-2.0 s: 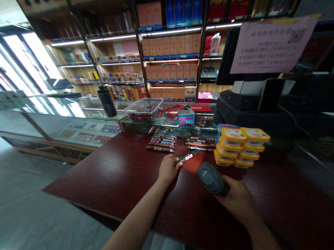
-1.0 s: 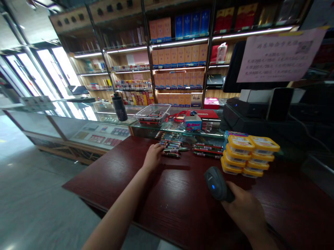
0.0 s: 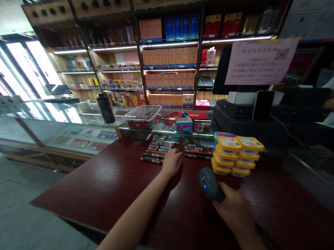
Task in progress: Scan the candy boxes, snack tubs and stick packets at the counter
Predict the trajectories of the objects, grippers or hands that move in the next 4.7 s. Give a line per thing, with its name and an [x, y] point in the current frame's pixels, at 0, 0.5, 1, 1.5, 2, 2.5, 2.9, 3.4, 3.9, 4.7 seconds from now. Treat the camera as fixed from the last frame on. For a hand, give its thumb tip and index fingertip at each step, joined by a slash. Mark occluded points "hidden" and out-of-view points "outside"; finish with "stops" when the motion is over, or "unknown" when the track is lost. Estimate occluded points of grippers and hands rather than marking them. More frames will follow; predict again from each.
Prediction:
gray handheld barcode scanner: [209, 184] [209, 183] [208, 186] [207, 192] [208, 189] [208, 188] [208, 187] [209, 184] [209, 183] [208, 192]
green stick packet: hidden [199, 148] [187, 162] [183, 164] [185, 164] [157, 167] [160, 164] [154, 164] stops
red stick packet: hidden hidden hidden hidden hidden hidden hidden [198, 156] [198, 159] [189, 164]
left hand: [180, 159]/[184, 155] [189, 151]/[191, 154] [182, 171]/[180, 170] [178, 173]/[176, 175] [176, 173]/[176, 170] [145, 168]/[148, 162] [152, 164]/[155, 164] [184, 159]/[187, 157] [186, 162]/[188, 161] [181, 173]/[181, 174]
right hand: [216, 194]/[214, 188] [217, 193]/[215, 188] [213, 196]/[212, 189] [212, 204]/[210, 196] [215, 198]/[213, 190] [213, 197]/[213, 190] [214, 195]/[213, 188] [216, 194]/[214, 189] [217, 194]/[214, 188] [213, 204]/[211, 197]

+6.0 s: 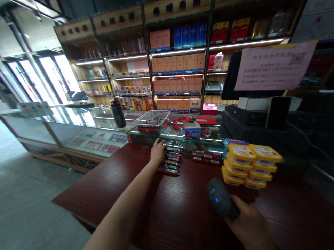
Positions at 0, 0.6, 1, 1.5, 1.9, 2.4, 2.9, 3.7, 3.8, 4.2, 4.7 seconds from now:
green stick packet: hidden hidden hidden [208, 152] [199, 166] [196, 171] [197, 168] [170, 149] [171, 149] hidden hidden
left hand: [165, 151]/[167, 149] [171, 149]/[174, 147] [195, 156]/[198, 154] [197, 154]/[198, 156] [190, 177]/[189, 176] [189, 179]/[187, 180] [188, 178]/[187, 177] [160, 152]/[163, 148] [160, 151]/[163, 148] [181, 153]/[185, 150] [196, 163]/[198, 161]

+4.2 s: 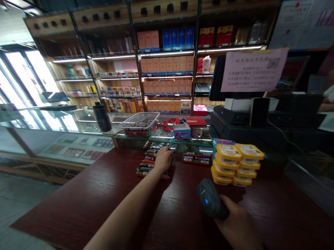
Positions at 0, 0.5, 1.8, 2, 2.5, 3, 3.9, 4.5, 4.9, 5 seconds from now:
dark stick packet: [197, 161] [198, 163] [188, 170] [189, 173] [157, 160] hidden hidden hidden hidden hidden
red and green stick packet: hidden hidden hidden hidden hidden hidden hidden [200, 154] [192, 167] [190, 172]
left hand: [171, 156]/[175, 154] [186, 167]/[188, 164] [184, 181]/[182, 178] [181, 179]/[181, 178] [146, 161]/[150, 157] [158, 173]/[159, 161] [173, 168]/[175, 161] [187, 154]/[189, 155] [181, 175]/[182, 174] [180, 180]/[180, 180]

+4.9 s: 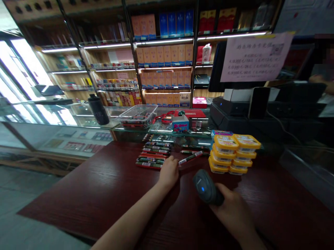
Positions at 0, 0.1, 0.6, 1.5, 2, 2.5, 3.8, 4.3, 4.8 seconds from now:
red and green stick packet: [190, 158] [188, 163] [187, 164] [153, 152] [156, 153] hidden hidden hidden hidden
green and orange stick packet: hidden hidden hidden [195, 153] [195, 153] [195, 153] [184, 163] [184, 161] [155, 160]
left hand: [179, 165]/[180, 165] [178, 171]/[178, 171] [178, 172]/[177, 172] [141, 156]/[145, 153] [142, 157]/[146, 152] [182, 155]/[185, 151] [179, 171]/[179, 174] [172, 168]/[174, 164] [141, 162]/[147, 156]
right hand: [213, 198]/[210, 191] [212, 200]/[210, 192] [212, 206]/[209, 199] [211, 197]/[211, 192] [212, 197]/[211, 191] [214, 194]/[213, 189] [211, 200]/[210, 193] [215, 196]/[217, 187] [213, 197]/[215, 189]

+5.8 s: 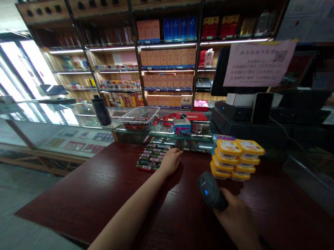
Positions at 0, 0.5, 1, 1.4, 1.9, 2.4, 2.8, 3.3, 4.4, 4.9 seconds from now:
gray handheld barcode scanner: [210, 190] [211, 189] [210, 191] [208, 196] [209, 199] [212, 192] [212, 193] [211, 194] [210, 192] [227, 191]
dark red stick packet: hidden [200, 152] [192, 166] [189, 169] [188, 167] [185, 167] [157, 168] [159, 169] hidden hidden
left hand: [179, 158]/[184, 152] [189, 151]/[189, 153] [183, 174]/[183, 174] [179, 178]/[180, 177] [177, 176]/[179, 173] [169, 172]/[173, 167] [141, 169]/[146, 164] [149, 175]/[150, 163] [151, 174]/[152, 166] [197, 164]/[201, 155]
right hand: [217, 200]/[215, 193] [218, 200]/[215, 192] [215, 202]/[215, 195] [212, 208]/[212, 202] [213, 212]/[212, 205] [216, 203]/[218, 196] [215, 204]/[217, 197] [215, 205]/[217, 197] [214, 203]/[215, 198] [229, 202]/[230, 198]

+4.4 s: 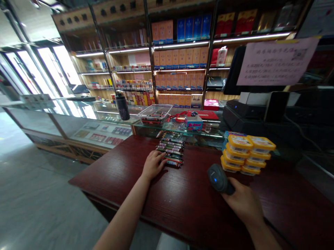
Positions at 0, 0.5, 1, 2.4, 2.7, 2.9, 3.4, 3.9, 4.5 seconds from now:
gray handheld barcode scanner: [219, 179] [236, 178] [252, 179] [227, 183] [229, 176] [228, 178] [230, 182] [230, 180] [231, 180]
yellow-lidded snack tub: [240, 142] [240, 142] [240, 139] [200, 154] [198, 154] [199, 154] [196, 147] [191, 141] [192, 141]
left hand: [167, 161]/[168, 154] [209, 154]/[213, 146] [232, 144]/[236, 139] [195, 159]/[195, 157] [195, 160]/[196, 159] [199, 162]/[198, 161] [196, 153]/[198, 154] [198, 146]/[198, 145] [223, 151]/[229, 148]
right hand: [223, 188]/[224, 184] [237, 186]/[238, 184] [254, 189]/[253, 183] [227, 193]/[227, 188] [233, 187]/[232, 179] [235, 186]/[233, 179] [237, 190]/[234, 184] [239, 189]/[235, 183] [238, 189]/[236, 181]

